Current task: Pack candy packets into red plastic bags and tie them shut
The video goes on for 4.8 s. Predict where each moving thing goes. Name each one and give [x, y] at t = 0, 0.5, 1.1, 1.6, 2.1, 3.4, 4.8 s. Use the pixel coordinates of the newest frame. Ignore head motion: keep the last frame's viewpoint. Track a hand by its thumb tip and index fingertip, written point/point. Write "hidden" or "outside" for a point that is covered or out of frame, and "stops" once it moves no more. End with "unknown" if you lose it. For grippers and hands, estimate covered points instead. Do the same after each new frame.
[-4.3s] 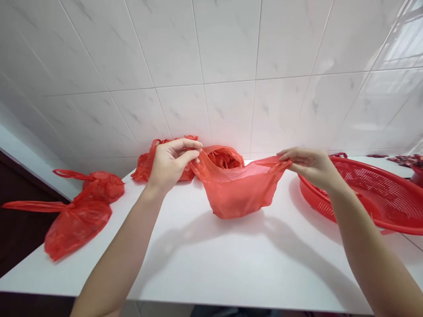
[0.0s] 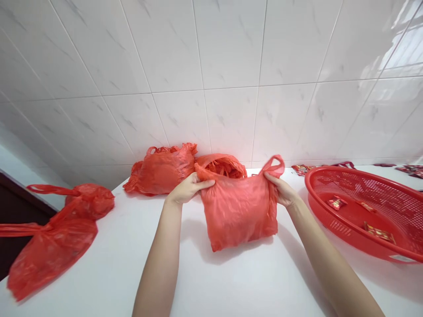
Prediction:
red plastic bag with candy: [239, 211] [241, 209] [239, 212] [242, 202] [241, 238] [236, 239] [237, 241]
left hand: [216, 184]/[214, 184] [221, 176]/[217, 176] [219, 167]/[219, 168] [212, 161]/[218, 162] [239, 183]/[245, 191] [233, 177]/[231, 173] [249, 194]/[230, 206]
right hand: [262, 174]/[263, 178] [258, 171]/[249, 171] [258, 180]/[251, 181] [265, 169]/[268, 182] [237, 190]/[248, 201] [234, 197]/[236, 204] [246, 204]/[247, 207]

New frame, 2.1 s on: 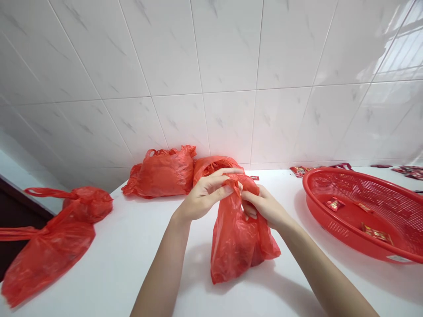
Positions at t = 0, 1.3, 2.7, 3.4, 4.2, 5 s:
red plastic bag with candy: [239, 240] [235, 240] [236, 242] [238, 239] [236, 230] [237, 227]
left hand: [237, 184]/[244, 192] [231, 179]/[230, 174] [247, 196]/[229, 207] [243, 207]/[243, 211] [244, 187]/[243, 198] [239, 195]/[231, 198]
right hand: [236, 192]/[246, 202] [233, 199]/[234, 206] [245, 206]/[246, 208] [250, 210]/[248, 204] [254, 201]/[253, 209] [272, 220]/[279, 228]

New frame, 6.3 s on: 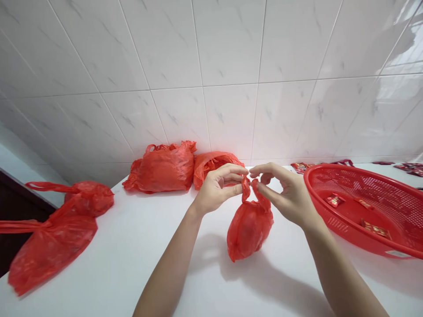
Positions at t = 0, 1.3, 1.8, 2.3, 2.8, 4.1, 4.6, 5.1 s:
red plastic bag with candy: [249, 227] [220, 210] [94, 241] [88, 240] stops
red plastic bag: hidden hidden hidden hidden hidden [225, 188] [226, 190] [236, 190]
left hand: [249, 187]/[250, 175] [224, 188]/[223, 186] [121, 192]/[112, 187] [221, 182]/[221, 173] [226, 171]/[221, 167] [213, 180]/[214, 181] unknown
right hand: [259, 182]/[250, 176] [275, 178]/[274, 168] [272, 202]/[264, 192] [239, 260]/[231, 237] [236, 241]/[229, 220] [233, 199]/[233, 173] [232, 200]/[229, 182] [242, 194]/[237, 173]

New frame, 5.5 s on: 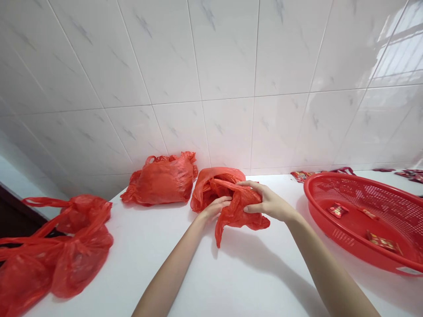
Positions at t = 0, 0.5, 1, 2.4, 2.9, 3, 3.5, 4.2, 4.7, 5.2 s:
red plastic bag: [241, 210] [240, 207] [238, 202] [236, 216] [243, 217] [246, 215] [265, 217] [253, 224] [255, 238] [255, 242]
left hand: [234, 205]/[233, 199] [236, 188]/[238, 199] [236, 201]/[236, 198] [242, 204]/[237, 207] [230, 204]/[227, 204] [227, 202]/[227, 197] [244, 204]/[251, 207] [222, 243]/[234, 229] [227, 245]/[230, 235] [233, 251]/[236, 246]
right hand: [246, 208]/[235, 186] [250, 206]/[237, 185] [262, 201]/[246, 184] [251, 213]/[247, 215] [265, 208]/[252, 214] [267, 207]/[256, 216] [271, 201]/[256, 200] [284, 197]/[274, 202] [255, 237]/[255, 247] [270, 246]/[268, 236]

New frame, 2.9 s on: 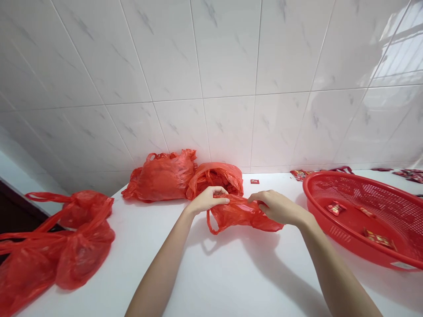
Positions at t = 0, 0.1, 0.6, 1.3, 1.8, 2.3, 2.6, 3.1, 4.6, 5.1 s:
red plastic bag: [243, 214] [246, 212] [265, 213] [253, 220] [254, 234] [254, 238] [261, 241] [260, 235] [261, 230] [267, 231]
left hand: [231, 201]/[228, 200] [227, 199]/[227, 194] [244, 201]/[250, 204] [222, 238]/[233, 225] [227, 240]/[230, 231] [232, 246]/[236, 241] unknown
right hand: [265, 205]/[252, 211] [267, 204]/[256, 212] [270, 198]/[255, 197] [283, 194]/[273, 200] [254, 233]/[254, 243] [269, 242]/[267, 233] [282, 249]/[269, 242] [275, 231]/[271, 243] [279, 244]/[270, 230] unknown

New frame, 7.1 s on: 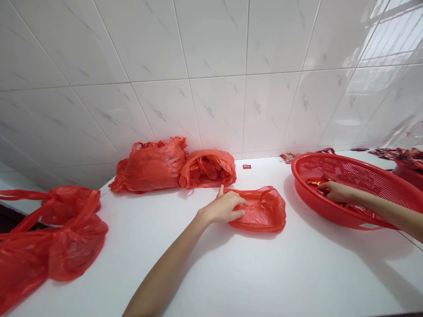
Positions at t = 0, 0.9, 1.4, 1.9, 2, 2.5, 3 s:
red plastic bag: [257, 211] [254, 215] [252, 216] [251, 217] [251, 217] [254, 211] [250, 196]
handful of candy packets: [325, 189] [247, 219] [247, 219] [246, 218] [244, 215] [249, 213] [248, 210]
right hand: [321, 197]/[324, 197] [241, 200]/[246, 199] [257, 212]/[250, 202] [254, 221]/[259, 222] [252, 213]/[255, 216] [285, 199]/[275, 196] [274, 164]/[274, 167]

